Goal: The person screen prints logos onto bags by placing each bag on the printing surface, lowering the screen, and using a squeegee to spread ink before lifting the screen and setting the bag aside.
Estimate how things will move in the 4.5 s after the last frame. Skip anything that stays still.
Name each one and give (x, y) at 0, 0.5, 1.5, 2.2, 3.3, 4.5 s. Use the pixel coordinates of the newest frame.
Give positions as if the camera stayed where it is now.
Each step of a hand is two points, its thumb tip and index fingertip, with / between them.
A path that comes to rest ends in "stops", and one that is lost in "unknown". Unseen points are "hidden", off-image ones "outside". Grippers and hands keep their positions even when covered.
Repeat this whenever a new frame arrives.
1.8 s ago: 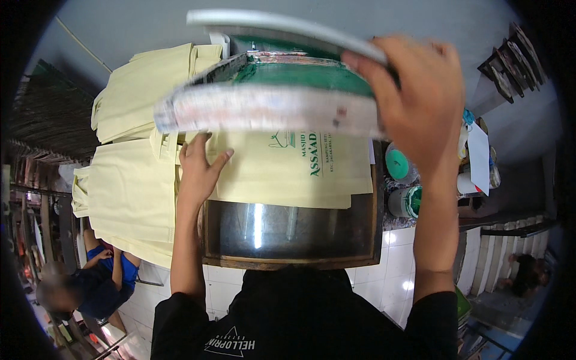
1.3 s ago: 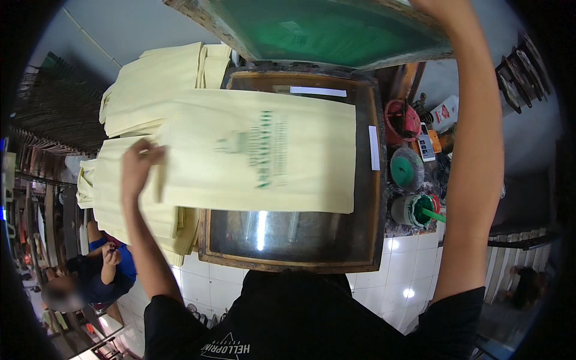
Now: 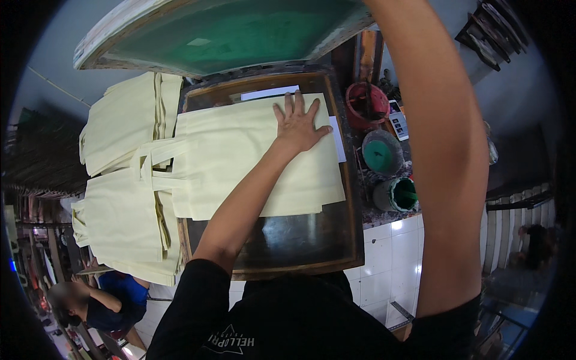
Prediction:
hinged printing screen with green ink: (229, 34) (239, 34) (252, 140) (271, 148) (264, 148) (183, 67)
metal-handled squeegee: hidden hidden (237, 169) (257, 104) (255, 150) (200, 15)
cream tote bag: (256, 155) (260, 154) (176, 164) (176, 164) (176, 164) (246, 156)
left hand: (328, 130)/(314, 102) (330, 131)/(311, 100) (253, 223)/(263, 218) (270, 240)/(277, 239) (236, 155)/(231, 150) (204, 176)/(189, 167)
right hand: outside outside (272, 177)/(286, 168) (268, 110)/(281, 101) (265, 157)/(287, 143) outside

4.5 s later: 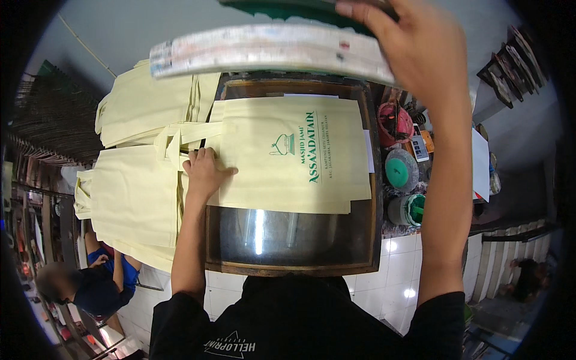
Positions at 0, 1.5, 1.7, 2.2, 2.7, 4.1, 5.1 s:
hinged printing screen with green ink: (279, 49) (321, 37) (325, 40) (328, 38) (303, 129) (298, 147) (298, 147)
metal-handled squeegee: (311, 9) hidden hidden hidden (287, 149) (288, 85) (289, 189)
cream tote bag: (292, 151) (113, 239) (113, 239) hidden hidden hidden hidden
cream tote bag: hidden (291, 154) (290, 153) (288, 152) (214, 145) stops
left hand: (231, 166)/(216, 155) (358, 142)/(348, 114) (361, 141)/(346, 111) (361, 137)/(343, 106) (294, 211)/(296, 198) (288, 203)/(296, 203) (268, 194)/(266, 186)
right hand: (353, 11)/(371, 15) outside outside outside (332, 163)/(340, 153) (294, 89)/(311, 82) (301, 196)/(324, 187)

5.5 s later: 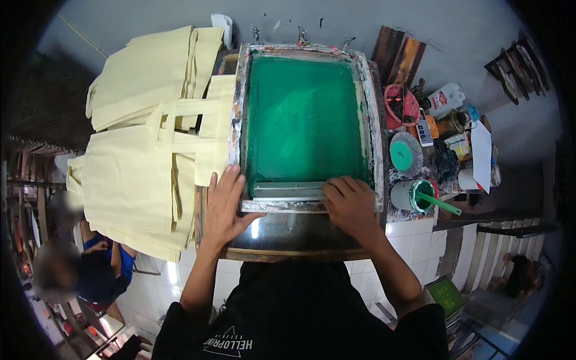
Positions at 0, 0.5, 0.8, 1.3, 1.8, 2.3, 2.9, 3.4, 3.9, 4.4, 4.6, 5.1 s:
hinged printing screen with green ink: (306, 124) (289, 59) (321, 17) (315, 10) (305, 8) (301, 7) (299, 10) (298, 15) (306, 123) (305, 124) (301, 126) (303, 128)
metal-handled squeegee: (301, 190) outside hidden hidden hidden hidden hidden hidden (307, 174) (300, 186) (296, 124) (298, 60)
cream tote bag: (216, 130) (298, 138) (276, 138) (141, 174) (141, 174) hidden hidden hidden hidden hidden hidden hidden
cream tote bag: hidden hidden (296, 75) (286, 132) (293, 131) (293, 131) (292, 131) (289, 129) (217, 130) stops
left hand: (261, 213)/(243, 174) (230, 147)/(214, 135) (188, 141)/(179, 141) (282, 134)/(283, 116) (298, 126)/(295, 121) (361, 124)/(353, 94) (368, 124)/(356, 94) (374, 107)/(359, 75) (301, 214)/(306, 223) (303, 219)/(306, 222) (301, 221)/(305, 224) (301, 217)/(310, 216)
right hand: (326, 201)/(328, 190) (395, 24)/(402, 12) outside outside outside outside outside outside (317, 178)/(327, 173) (316, 188)/(325, 184) (311, 128)/(323, 122) (304, 65)/(322, 61)

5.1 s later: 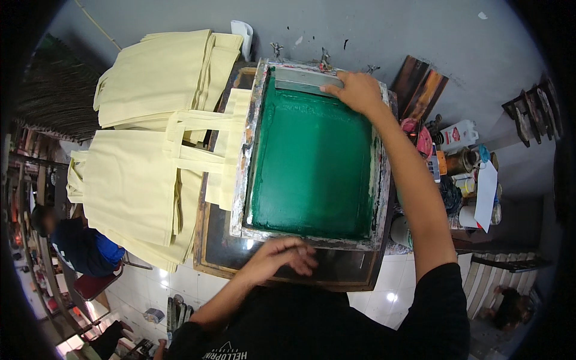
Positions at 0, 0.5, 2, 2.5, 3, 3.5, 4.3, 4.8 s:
hinged printing screen with green ink: (312, 155) (312, 155) (343, 61) (359, 47) (360, 42) (372, 50) (318, 124) (313, 154)
metal-handled squeegee: (315, 83) (308, 117) hidden hidden hidden hidden (353, 60) (309, 197)
cream tote bag: (225, 148) (225, 148) (312, 168) (159, 177) (126, 267) (126, 267) hidden hidden
cream tote bag: hidden hidden hidden (312, 181) (304, 162) (308, 160) (229, 153) (229, 153)
left hand: (300, 249)/(309, 248) (288, 117)/(285, 108) (240, 168)/(220, 153) (98, 162)/(80, 159) (367, 155)/(358, 117) (379, 157)/(362, 116) (349, 186)/(347, 161) (296, 242)/(298, 250)
right hand: (321, 90)/(340, 86) (318, 126)/(339, 119) (444, 23)/(453, 35) outside outside outside (401, 124)/(406, 106) (326, 211)/(332, 207)

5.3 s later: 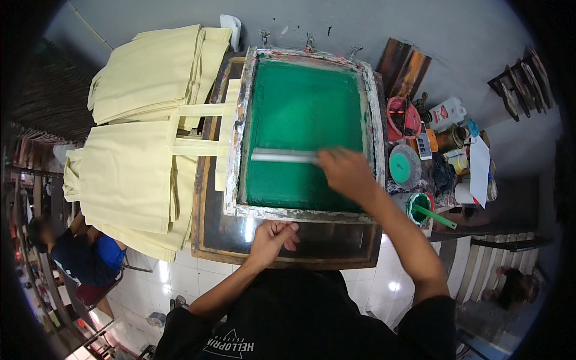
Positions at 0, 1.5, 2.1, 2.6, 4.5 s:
hinged printing screen with green ink: (306, 133) (307, 135) (310, 133) (320, 25) (348, 7)
metal-handled squeegee: (301, 157) (296, 150) (300, 197) hidden hidden
cream tote bag: (225, 133) (225, 133) (225, 133) (301, 137) (69, 230)
left hand: (295, 224)/(297, 232) (274, 153)/(273, 145) (259, 216)/(228, 172) (236, 150)/(215, 125) (163, 142)/(154, 117)
right hand: (319, 163)/(323, 157) (307, 159)/(330, 152) (331, 206)/(335, 196) (415, 4)/(425, 1) outside

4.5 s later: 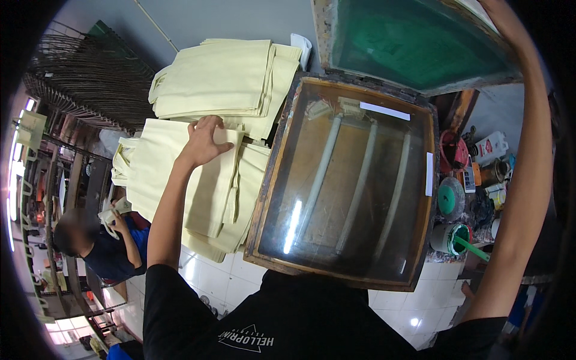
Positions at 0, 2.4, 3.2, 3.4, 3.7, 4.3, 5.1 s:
hinged printing screen with green ink: (414, 45) hidden hidden (400, 48) (416, 60) (369, 158) (371, 159)
metal-handled squeegee: hidden hidden hidden hidden hidden (362, 200) (373, 111)
bunch of cream tote bags: (189, 171) (340, 163) (342, 164) (341, 164) (347, 162) (290, 149) (290, 149)
left hand: (229, 148)/(222, 123) (417, 159)/(414, 129) (422, 163)/(409, 127) (423, 162)/(409, 126) (430, 144)/(413, 106) (344, 237)/(345, 245) (339, 244)/(344, 246)

